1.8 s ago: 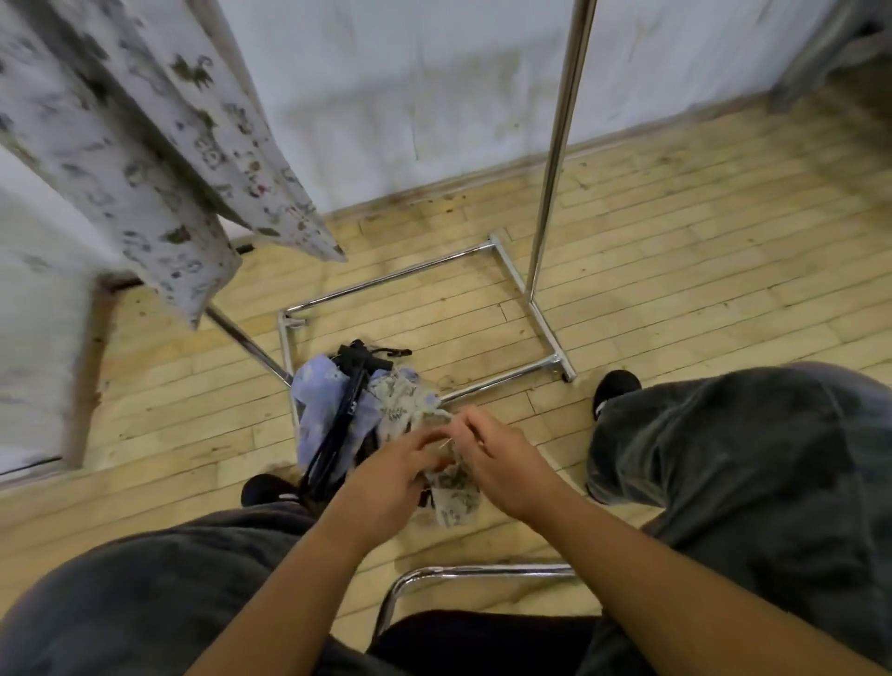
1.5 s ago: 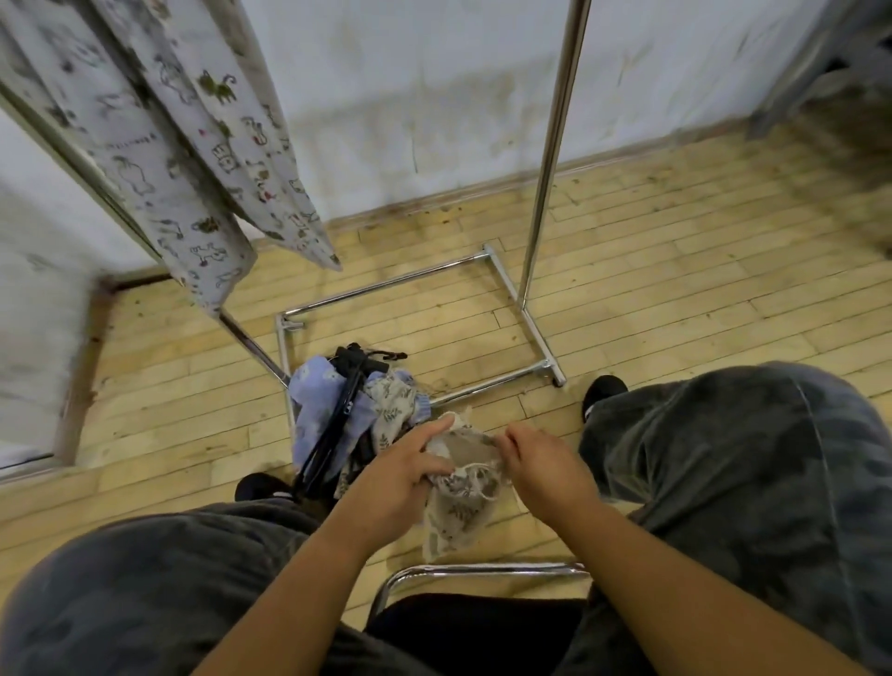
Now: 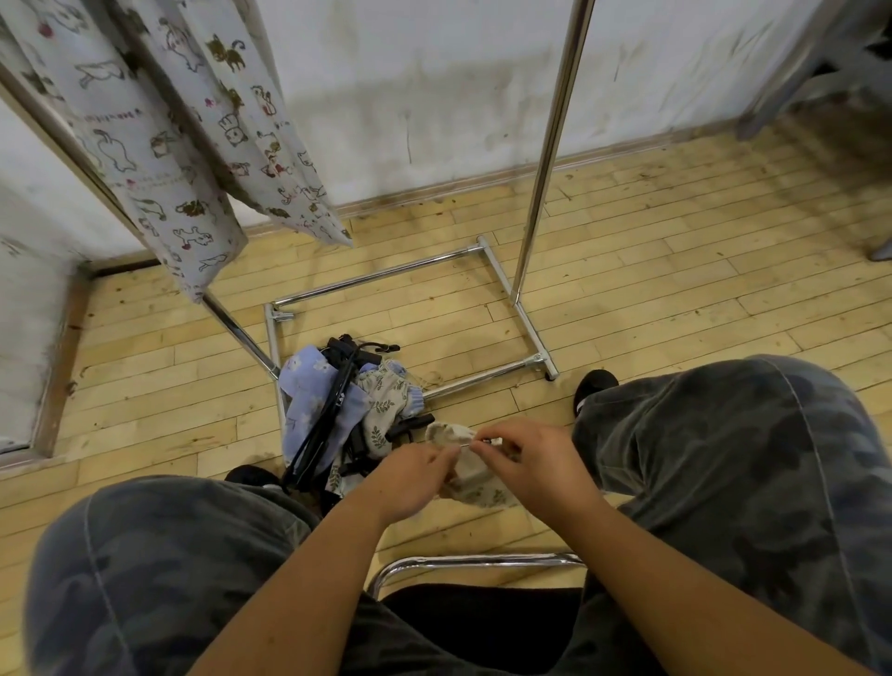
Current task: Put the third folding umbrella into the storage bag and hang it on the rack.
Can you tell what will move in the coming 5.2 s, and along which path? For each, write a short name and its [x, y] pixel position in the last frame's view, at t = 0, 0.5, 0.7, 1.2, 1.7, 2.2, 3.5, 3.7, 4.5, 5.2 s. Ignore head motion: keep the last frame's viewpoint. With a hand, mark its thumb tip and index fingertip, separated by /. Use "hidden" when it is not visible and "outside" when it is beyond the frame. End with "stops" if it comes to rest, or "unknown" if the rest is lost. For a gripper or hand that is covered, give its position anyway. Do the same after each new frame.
cream leaf-print drawstring bag: [470, 471] [467, 467] [469, 466] [422, 431] [445, 393] [447, 396] [483, 446] [489, 458] [461, 502] [491, 489]
black folding umbrella (pump-like tube): [325, 415] [325, 415] [325, 415] [325, 415] [340, 397] [340, 413] [439, 485] [454, 513] [562, 435] [591, 423]
left hand: [459, 445]/[444, 487] [452, 505]/[446, 428] [449, 497]/[442, 412] [368, 407]/[378, 398] [349, 427]/[336, 419] [341, 436]/[332, 446] [449, 430]/[469, 485] [478, 450]/[491, 486] [423, 445]/[419, 449] [495, 506]/[493, 464]
right hand: [473, 442]/[472, 437] [492, 475]/[477, 426] [511, 460]/[479, 406] [460, 417]/[453, 424] [465, 413]/[448, 393] [463, 422]/[456, 389] [478, 473]/[487, 388] [470, 479]/[469, 399] [488, 437]/[490, 408] [508, 408]/[501, 384]

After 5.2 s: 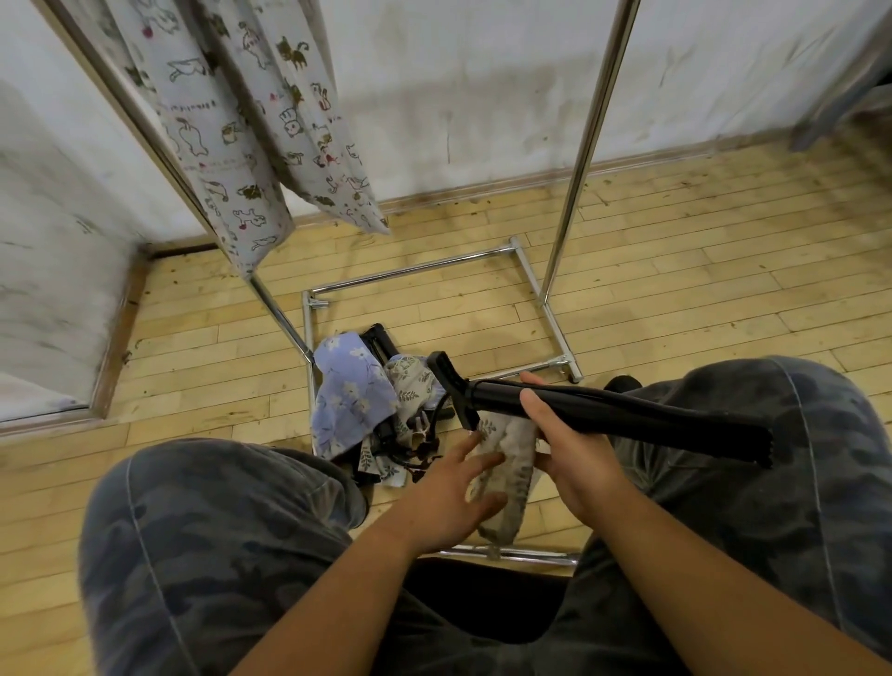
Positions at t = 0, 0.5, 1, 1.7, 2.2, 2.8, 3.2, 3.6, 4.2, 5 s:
cream leaf-print drawstring bag: [505, 471] [487, 458] [474, 457] [463, 452] [456, 425] [457, 409] [471, 479] [464, 487] [474, 484] [478, 473]
black folding umbrella (pump-like tube): [606, 414] [606, 405] [603, 400] [566, 418] [564, 416] [559, 433] [502, 412] [502, 430] [520, 412] [413, 407]
left hand: [507, 489]/[508, 450] [452, 460]/[435, 413] [415, 454]/[418, 415] [414, 442]/[414, 409] [400, 432]/[393, 387] [439, 431]/[422, 369] [464, 436]/[453, 386] [484, 450]/[450, 407] [464, 439]/[459, 413] [470, 424]/[464, 420]
right hand: [525, 393]/[520, 372] [530, 388]/[513, 377] [519, 405]/[509, 395] [501, 423]/[499, 405] [503, 429]/[501, 412] [505, 439]/[518, 414] [477, 451]/[490, 413] [476, 455]/[486, 429] [475, 446]/[491, 413] [501, 456]/[517, 457]

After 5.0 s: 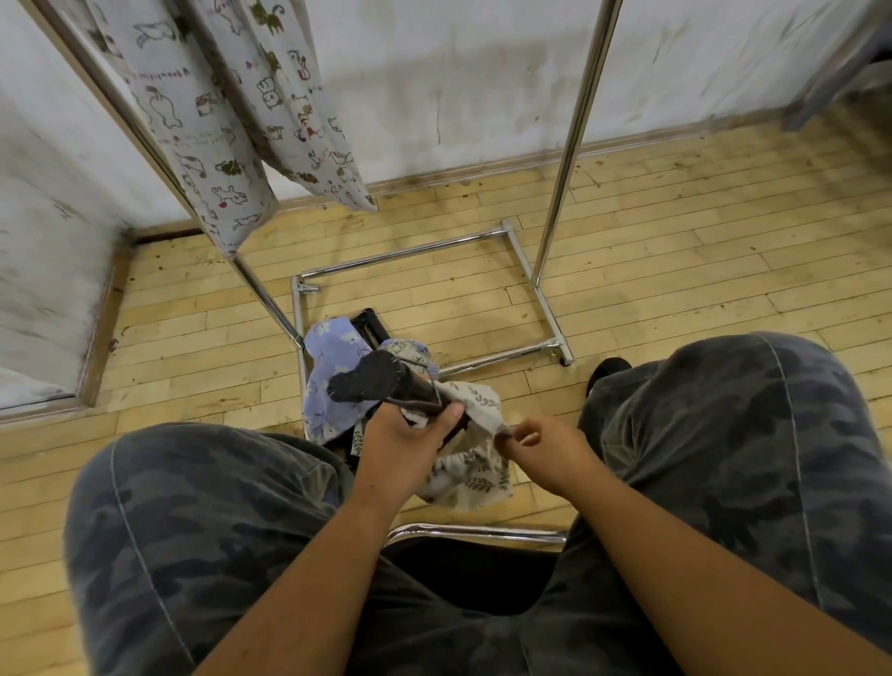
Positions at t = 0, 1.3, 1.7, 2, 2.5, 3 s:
cream leaf-print drawstring bag: [468, 453] [504, 434] [521, 428] [511, 428] [478, 449] [471, 454]
black folding umbrella (pump-like tube): [401, 387] [414, 417] [421, 417] [426, 417] [433, 417] [454, 407]
right hand: [491, 436]/[507, 437] [535, 388]/[536, 425] [559, 380]/[539, 390] [534, 378]/[520, 391] [506, 408]/[494, 396] [527, 424]/[510, 410]

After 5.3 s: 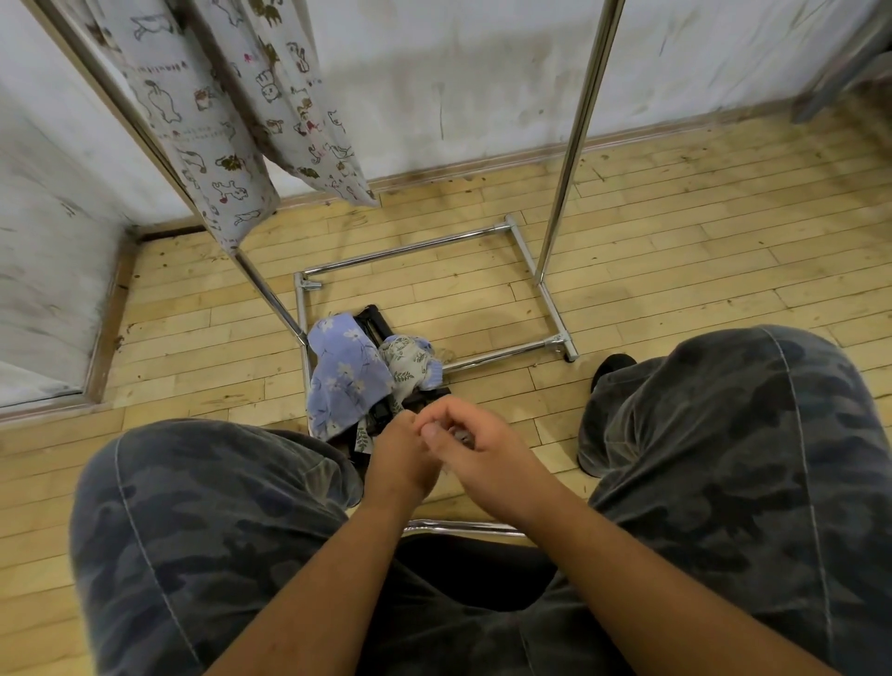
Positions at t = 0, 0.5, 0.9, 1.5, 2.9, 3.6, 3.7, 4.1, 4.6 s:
cream leaf-print drawstring bag: [461, 439] [458, 426] [475, 456] [476, 463] [487, 413] [468, 310] [468, 253] outside outside
black folding umbrella (pump-like tube): hidden [467, 434] [479, 473] [492, 442] [518, 418] [453, 242] [444, 186] outside outside
left hand: [442, 436]/[440, 436] [450, 408]/[461, 421] [465, 413]/[469, 439] [479, 417]/[481, 447] [494, 399]/[489, 423] [403, 128]/[400, 181] [383, 60]/[390, 119] outside outside
right hand: [424, 427]/[412, 433] [478, 414]/[470, 387] [458, 439]/[455, 407] [467, 439]/[464, 424] [488, 404]/[483, 398] [452, 175]/[445, 201] [448, 116]/[440, 148] outside outside

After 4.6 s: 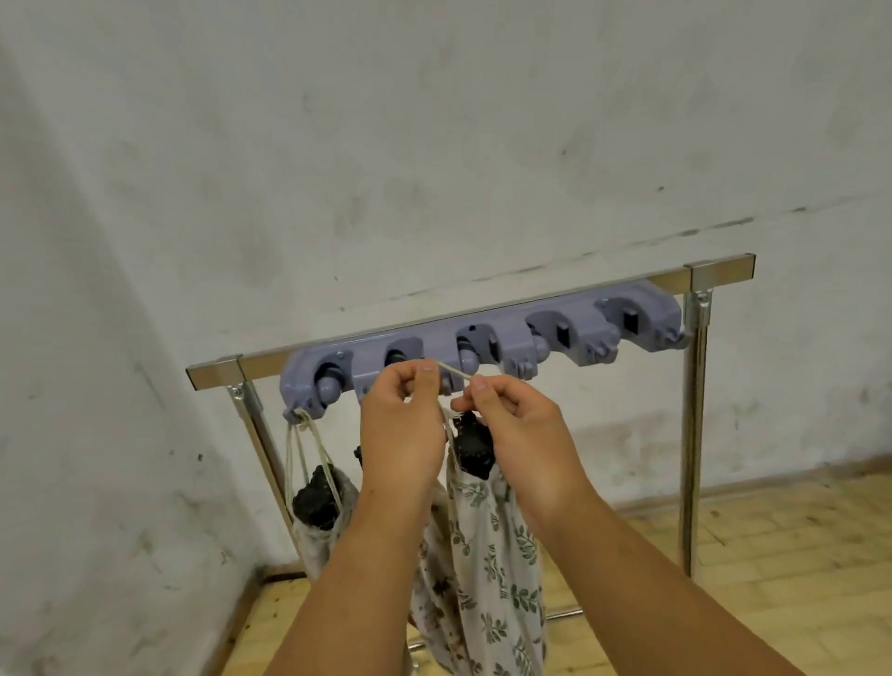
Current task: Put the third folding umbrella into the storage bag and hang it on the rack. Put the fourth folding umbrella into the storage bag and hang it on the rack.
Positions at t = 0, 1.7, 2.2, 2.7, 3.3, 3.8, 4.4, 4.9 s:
cream leaf-print drawstring bag: [496, 571] [502, 648] stops
left hand: [427, 360]/[445, 367] outside outside outside outside outside outside outside
right hand: [479, 381]/[461, 396] outside outside outside outside outside outside outside

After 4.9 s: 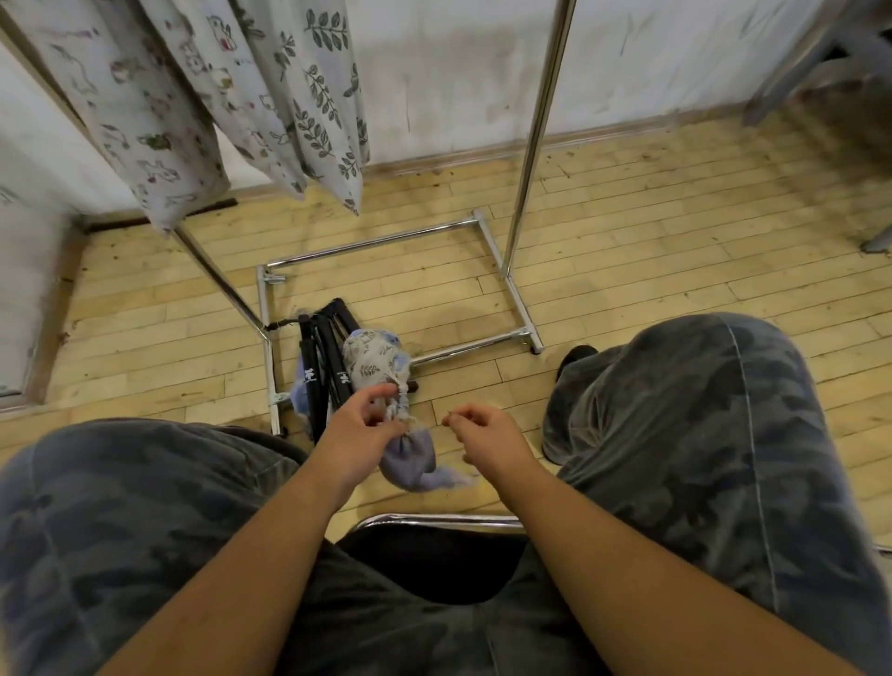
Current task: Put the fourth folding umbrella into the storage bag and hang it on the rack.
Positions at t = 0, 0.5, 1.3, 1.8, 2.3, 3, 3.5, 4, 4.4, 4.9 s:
blue floral drawstring bag: [413, 457] [415, 460] [421, 450] [429, 426] [427, 399] [433, 394] [430, 393] [425, 392] [434, 393] [440, 392]
black folding umbrella (pump-like tube): [333, 365] [333, 365] [333, 365] [333, 365] [333, 365] [340, 387] [340, 405] [354, 414] [347, 399] [343, 359]
left hand: [409, 422]/[402, 389] [413, 435]/[422, 385] [379, 427]/[405, 386] [383, 426]/[395, 375] [378, 420]/[398, 374] [358, 396]/[345, 390] [363, 392]/[344, 403] [370, 394]/[359, 404] [378, 371]/[371, 394] [375, 342]/[376, 364]
right hand: [451, 419]/[442, 424] [424, 427]/[412, 423] [464, 444]/[446, 401] [454, 433]/[459, 376] [460, 400]/[457, 371] [439, 414]/[462, 359] [440, 415]/[459, 371] [429, 419]/[445, 368] [440, 419]/[455, 369] [446, 422]/[470, 352]

